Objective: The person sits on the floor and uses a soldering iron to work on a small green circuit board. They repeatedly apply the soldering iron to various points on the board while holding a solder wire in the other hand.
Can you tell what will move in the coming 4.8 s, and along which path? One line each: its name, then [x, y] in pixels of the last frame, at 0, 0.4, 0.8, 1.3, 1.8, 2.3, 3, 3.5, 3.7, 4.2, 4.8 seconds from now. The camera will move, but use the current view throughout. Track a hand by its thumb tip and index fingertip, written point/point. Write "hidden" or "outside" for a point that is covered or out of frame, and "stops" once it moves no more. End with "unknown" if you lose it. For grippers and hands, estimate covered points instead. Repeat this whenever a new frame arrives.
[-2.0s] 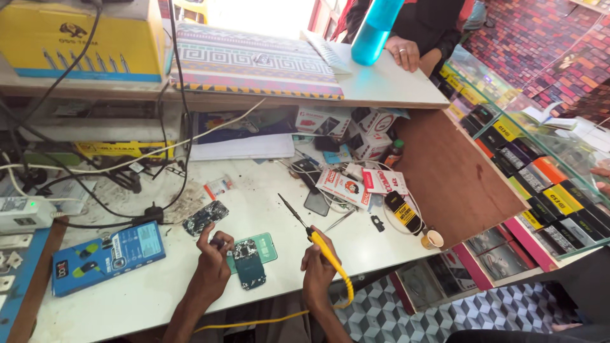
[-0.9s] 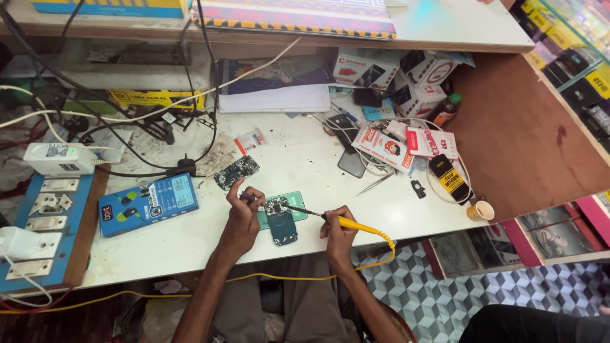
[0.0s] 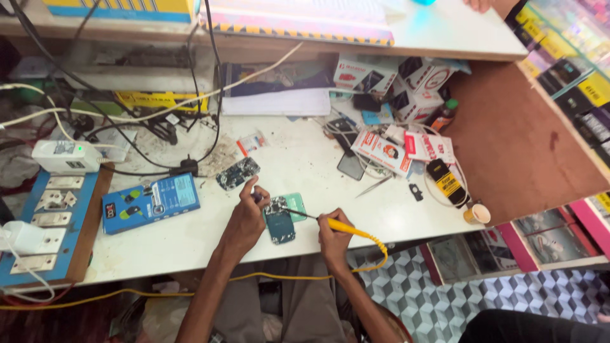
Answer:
yellow soldering iron: [333, 224] [331, 225] [330, 227] [331, 229] [332, 228] [330, 230] [335, 227] [334, 218] [335, 217] [350, 211] [354, 213]
right hand: [323, 216]/[325, 223] [320, 218]/[325, 227] [320, 220]/[326, 229] [321, 220]/[328, 230] [322, 220]/[330, 229] [320, 221]/[327, 232] [324, 216]/[328, 225] [323, 210]/[332, 210] [323, 211]/[333, 208] [347, 206]/[345, 200] [347, 206]/[348, 203]

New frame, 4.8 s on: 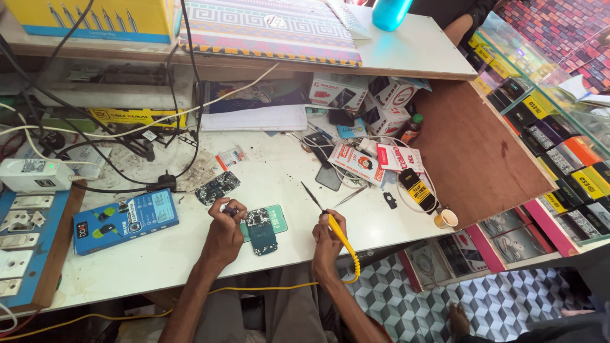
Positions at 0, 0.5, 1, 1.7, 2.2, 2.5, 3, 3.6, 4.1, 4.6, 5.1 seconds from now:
yellow soldering iron: [332, 222] [330, 224] [327, 226] [324, 232] [313, 233] stops
left hand: [238, 215]/[230, 203] [237, 215]/[230, 203] [239, 215]/[230, 205] [237, 218]/[229, 205] [238, 215]/[230, 203] [237, 213]/[229, 202] [237, 213]/[228, 200] [245, 216]/[234, 197] [245, 218]/[240, 209] [246, 218]/[247, 220] [241, 220]/[244, 219]
right hand: [325, 215]/[326, 212] [323, 218]/[321, 211] [322, 217]/[321, 208] [320, 221]/[311, 226] [304, 225]/[298, 227] [304, 225]/[298, 227] [308, 226]/[302, 228] stops

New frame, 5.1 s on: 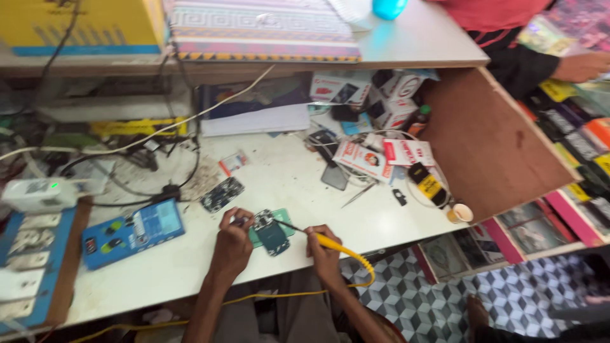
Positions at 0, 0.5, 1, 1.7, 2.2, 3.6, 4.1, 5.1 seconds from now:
purple and white craft knife: [239, 223] [238, 218] [238, 216] [239, 218] [240, 217] [246, 212] stops
left hand: [243, 228]/[246, 227] [244, 218]/[232, 203] [245, 216]/[232, 199] [245, 218]/[234, 203] [245, 218]/[233, 203] [253, 210]/[244, 197] [254, 211]/[244, 196] [252, 217]/[244, 197]

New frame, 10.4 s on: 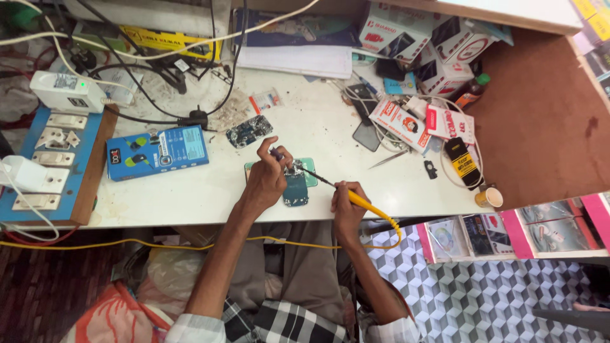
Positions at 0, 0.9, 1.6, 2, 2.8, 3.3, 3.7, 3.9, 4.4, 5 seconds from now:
yellow soldering iron: [352, 196] [358, 188] [362, 188] [364, 189] [349, 211] [359, 197] [354, 203] [355, 202] stops
dark green circuit board: [294, 184] [294, 184] [296, 175] [274, 175] [285, 173] [285, 173] [285, 173] [285, 173] [285, 176] [283, 179]
purple and white craft knife: [279, 156] hidden hidden hidden [206, 243] [249, 164] [237, 170] [244, 164] [263, 189] [267, 172]
left hand: [280, 160]/[275, 141] [288, 177]/[270, 164] [308, 194]/[278, 178] [268, 196]/[259, 169] [169, 231]/[183, 237] [227, 149]/[238, 148] [233, 158]/[238, 147] [248, 165]/[246, 158] [269, 193]/[258, 166] [282, 196]/[264, 160]
right hand: [343, 181]/[337, 187] [354, 179]/[350, 174] [356, 177]/[351, 171] [358, 178]/[353, 172] [343, 202]/[343, 198] [347, 186]/[350, 194] stops

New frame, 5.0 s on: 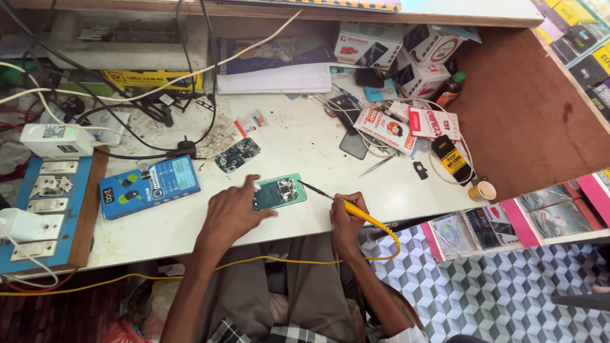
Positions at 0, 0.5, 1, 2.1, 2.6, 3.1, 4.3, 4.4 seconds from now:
purple and white craft knife: [256, 189] [258, 173] [250, 170] [251, 173] [252, 170] stops
left hand: [273, 212]/[252, 178] [264, 170]/[263, 165] [248, 161]/[251, 157] [259, 167]/[261, 160] [258, 166]/[261, 160] [255, 159]/[263, 155] [256, 163]/[263, 164] [256, 163]/[262, 165]
right hand: [337, 194]/[341, 202] [335, 196]/[339, 203] [331, 197]/[337, 206] [333, 194]/[339, 194] [344, 187]/[340, 189] [330, 192]/[331, 198] [326, 194]/[326, 200] [326, 194]/[326, 200]

